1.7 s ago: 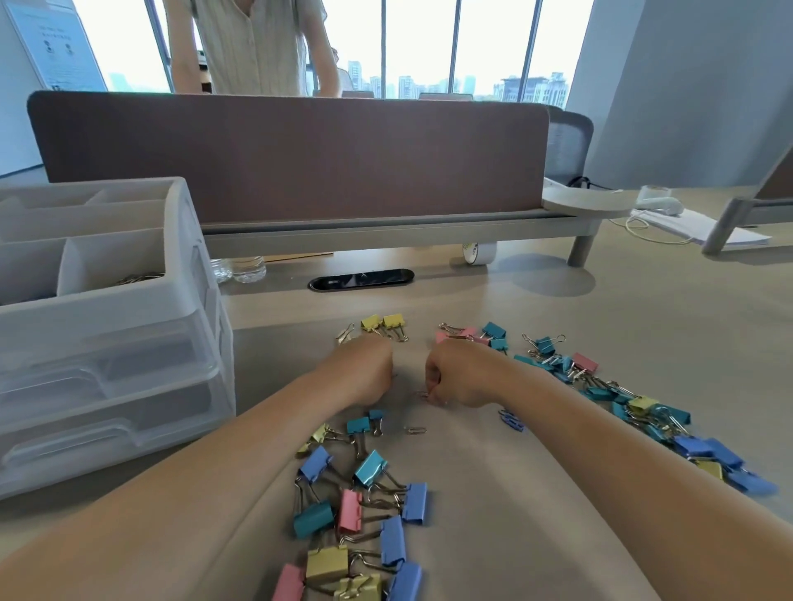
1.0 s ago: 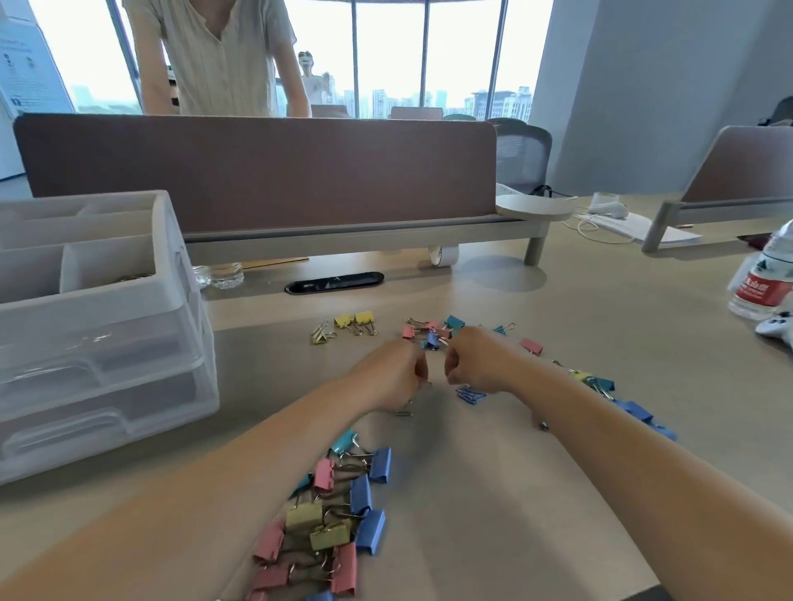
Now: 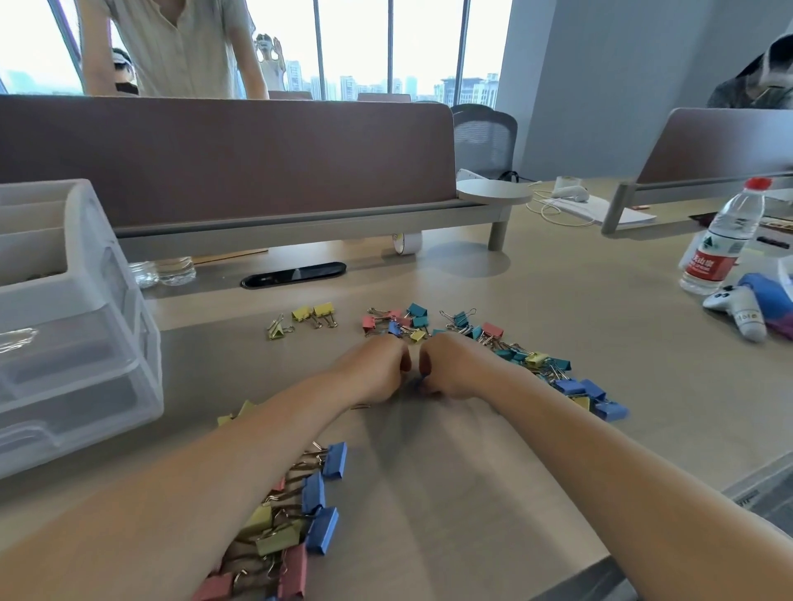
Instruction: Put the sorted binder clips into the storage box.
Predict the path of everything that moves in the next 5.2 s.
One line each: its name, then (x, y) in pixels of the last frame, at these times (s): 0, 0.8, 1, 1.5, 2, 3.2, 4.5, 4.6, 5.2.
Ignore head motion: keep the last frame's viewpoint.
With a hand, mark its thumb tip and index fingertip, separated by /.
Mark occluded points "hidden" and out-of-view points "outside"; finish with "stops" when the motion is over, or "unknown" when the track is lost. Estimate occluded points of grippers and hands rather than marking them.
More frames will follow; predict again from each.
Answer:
bunch of blue paper clips: (418, 385) (421, 386) (421, 389) (421, 389) (422, 387) (300, 311) outside stops
few blue paper clips: hidden hidden hidden (404, 375) (403, 372) (277, 307) hidden hidden hidden
left hand: (398, 373)/(407, 375) (408, 383)/(411, 386) (410, 385)/(411, 389) (396, 370)/(394, 377) (396, 370)/(396, 374) (272, 306)/(268, 319) outside outside outside
right hand: (417, 381)/(432, 378) (427, 382)/(428, 381) (426, 384)/(428, 380) (423, 388)/(427, 386) (427, 382)/(427, 381) (311, 314)/(314, 316) outside outside outside

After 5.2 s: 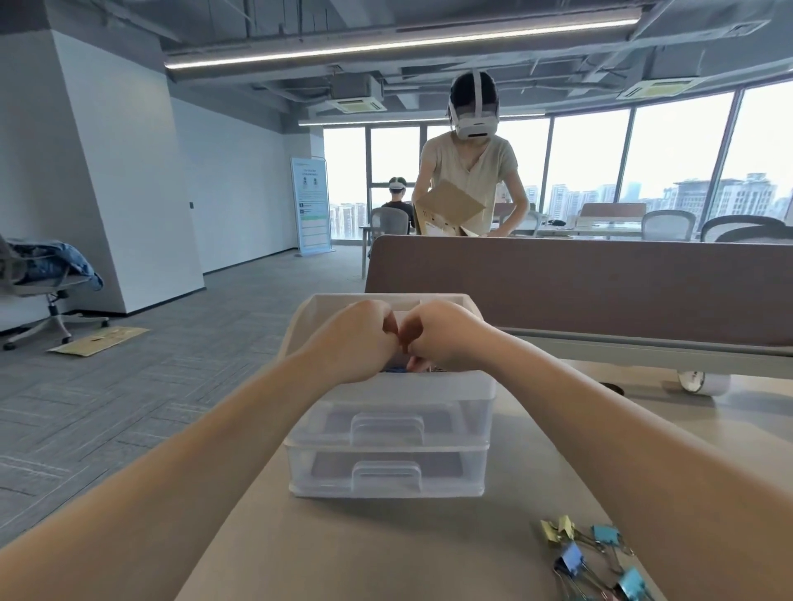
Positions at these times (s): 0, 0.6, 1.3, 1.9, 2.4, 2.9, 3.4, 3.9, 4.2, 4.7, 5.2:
silver paper clips: (687, 569) (687, 569) (687, 569) (678, 560) (690, 563) (696, 569) (709, 572) (686, 525) (583, 403) (456, 331) (454, 366)
few silver paper clips: hidden hidden hidden hidden hidden hidden hidden (651, 496) (563, 382) (449, 329) hidden
left hand: (390, 330)/(395, 339) (544, 386)/(543, 401) (656, 543)/(667, 541) (645, 532)/(651, 540) (653, 517)/(663, 530) (664, 524)/(672, 535) (663, 523)/(671, 536) (640, 488)/(639, 495) (553, 386)/(556, 396) (446, 326)/(445, 339) (450, 325)/(452, 335)
right hand: (417, 348)/(403, 354) (563, 395)/(563, 402) (700, 575)/(680, 540) (697, 558)/(702, 567) (701, 551)/(710, 566) (709, 571)/(722, 576) (723, 576)/(748, 585) (694, 535)/(709, 549) (591, 408)/(598, 421) (469, 333)/(480, 341) (473, 343)/(469, 348)

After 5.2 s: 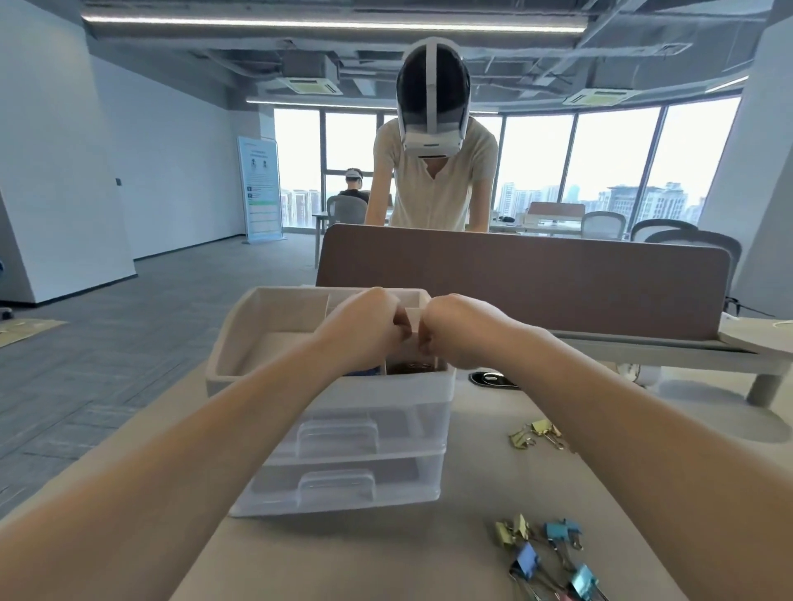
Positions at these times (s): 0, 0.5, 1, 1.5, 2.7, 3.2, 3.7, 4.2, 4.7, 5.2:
pile of colored binder clips: (548, 568) (548, 568) (548, 568) outside (611, 589) (621, 584) stops
bunch of large yellow binder clips: outside outside outside hidden hidden hidden (538, 525) (603, 566) (569, 506) (494, 464)
bunch of large yellow binder clips: outside outside outside outside (596, 572) (594, 577) (627, 538) hidden hidden hidden
left hand: (408, 323)/(410, 334) (470, 345)/(459, 366) outside/(570, 579) outside outside outside (548, 531)/(545, 530) (598, 564)/(584, 546) (581, 507)/(583, 485) (495, 473)/(496, 451)
right hand: (432, 342)/(427, 347) (470, 357)/(478, 368) outside/(586, 568) outside/(572, 590) (610, 588)/(605, 566) (602, 600)/(594, 576) (626, 524)/(636, 541) (652, 516)/(650, 519) (612, 481)/(614, 507) (507, 479)/(499, 449)

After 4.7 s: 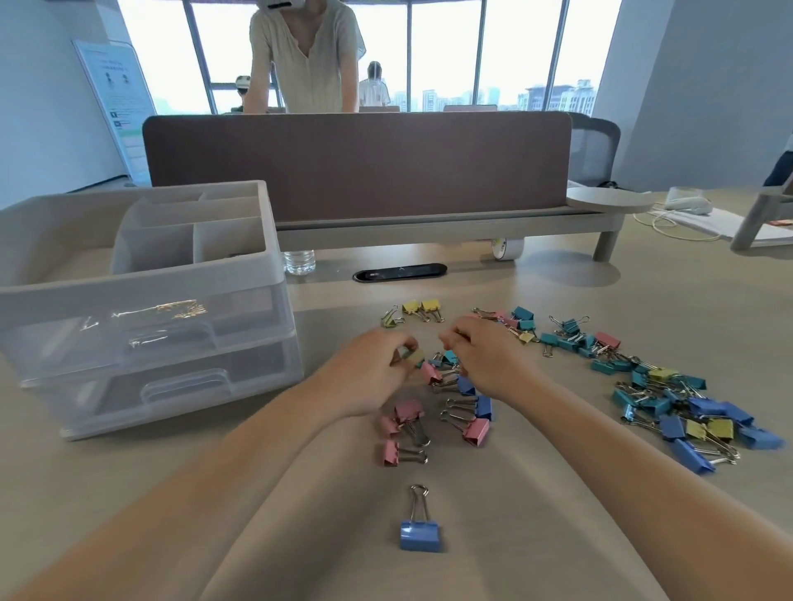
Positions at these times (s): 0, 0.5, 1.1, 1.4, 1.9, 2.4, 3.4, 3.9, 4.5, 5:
bunch of large yellow binder clips: (404, 357) (344, 339) (336, 306) (330, 287) (320, 249) (144, 147) hidden hidden hidden hidden
bunch of large yellow binder clips: hidden hidden (385, 346) (392, 335) (344, 248) (170, 147) (144, 188) hidden hidden hidden
left hand: (412, 355)/(420, 338) (345, 346)/(350, 327) (349, 368)/(357, 355) (350, 363)/(351, 355) (336, 258)/(322, 267) (174, 160)/(167, 166) (118, 162)/(128, 167) (150, 141)/(156, 149) (388, 250)/(388, 264) (396, 314)/(382, 297)
right hand: (443, 329)/(448, 351) (363, 351)/(360, 328) (377, 356)/(379, 344) (383, 341)/(385, 330) (342, 239)/(346, 254) (175, 149)/(188, 162) (142, 203)/(152, 193) (173, 167)/(179, 167) (413, 242)/(409, 250) (410, 298)/(411, 291)

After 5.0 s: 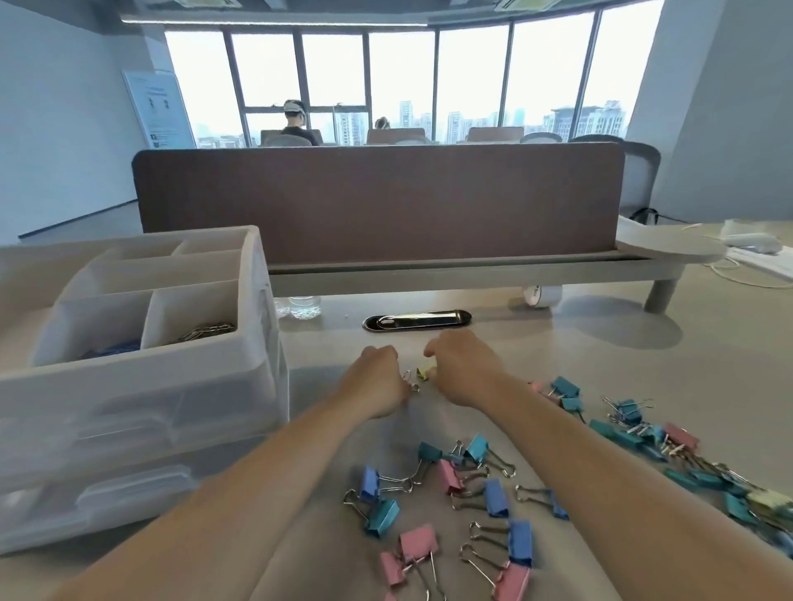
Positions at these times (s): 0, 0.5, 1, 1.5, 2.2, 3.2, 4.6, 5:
small yellow binder clip: (409, 382) (403, 381) (408, 363) (405, 369) (177, 221) hidden hidden hidden
pair of yellow binder clips: (426, 373) (425, 363) (438, 365) (453, 367) (276, 239) hidden hidden hidden
left hand: (408, 384)/(393, 360) (399, 388)/(393, 380) (409, 369)/(393, 376) (410, 373)/(395, 380) (180, 222)/(180, 225) (71, 216)/(91, 222) (536, 393)/(540, 404) (556, 425)/(576, 413)
right hand: (427, 365)/(428, 353) (417, 363)/(416, 354) (445, 361)/(461, 367) (444, 380)/(459, 379) (219, 249)/(239, 249) (133, 240)/(127, 226) (587, 401)/(571, 403) (629, 422)/(601, 415)

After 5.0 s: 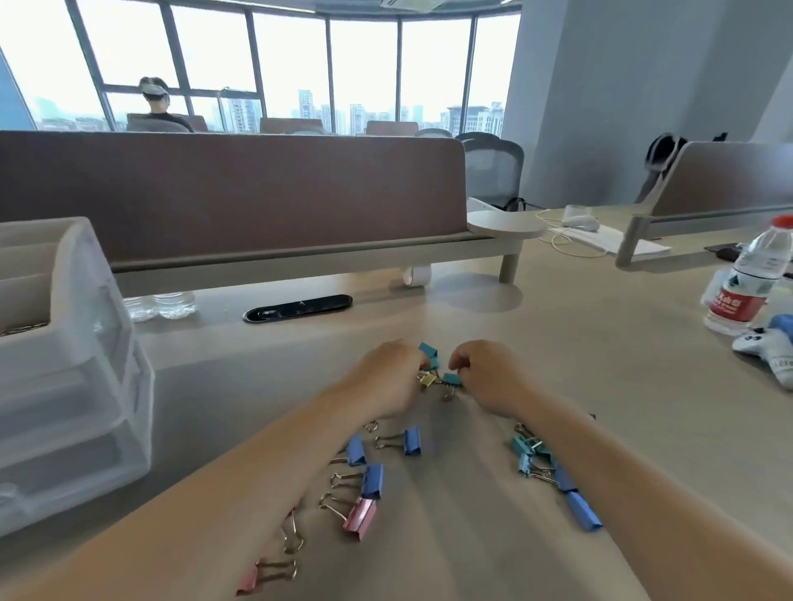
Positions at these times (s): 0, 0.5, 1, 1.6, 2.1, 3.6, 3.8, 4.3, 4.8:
small yellow binder clip: (428, 379) (434, 380) (438, 362) hidden hidden hidden hidden hidden hidden
bunch of yellow binder clips: hidden hidden (597, 472) (597, 472) (597, 472) (608, 454) (602, 456) (596, 455) (598, 422)
left hand: (410, 381)/(428, 368) (421, 379)/(430, 373) (444, 368)/(438, 360) (520, 390)/(525, 384) (526, 394)/(522, 396) (581, 475)/(564, 457) (580, 473)/(554, 457) (580, 441)/(549, 433) (561, 409)/(534, 413)
right hand: (467, 369)/(449, 367) (478, 365)/(462, 364) (514, 362)/(493, 359) (587, 395)/(578, 392) (545, 407)/(557, 411) (603, 469)/(602, 446) (604, 466)/(592, 437) (592, 468)/(599, 450) (597, 429)/(595, 430)

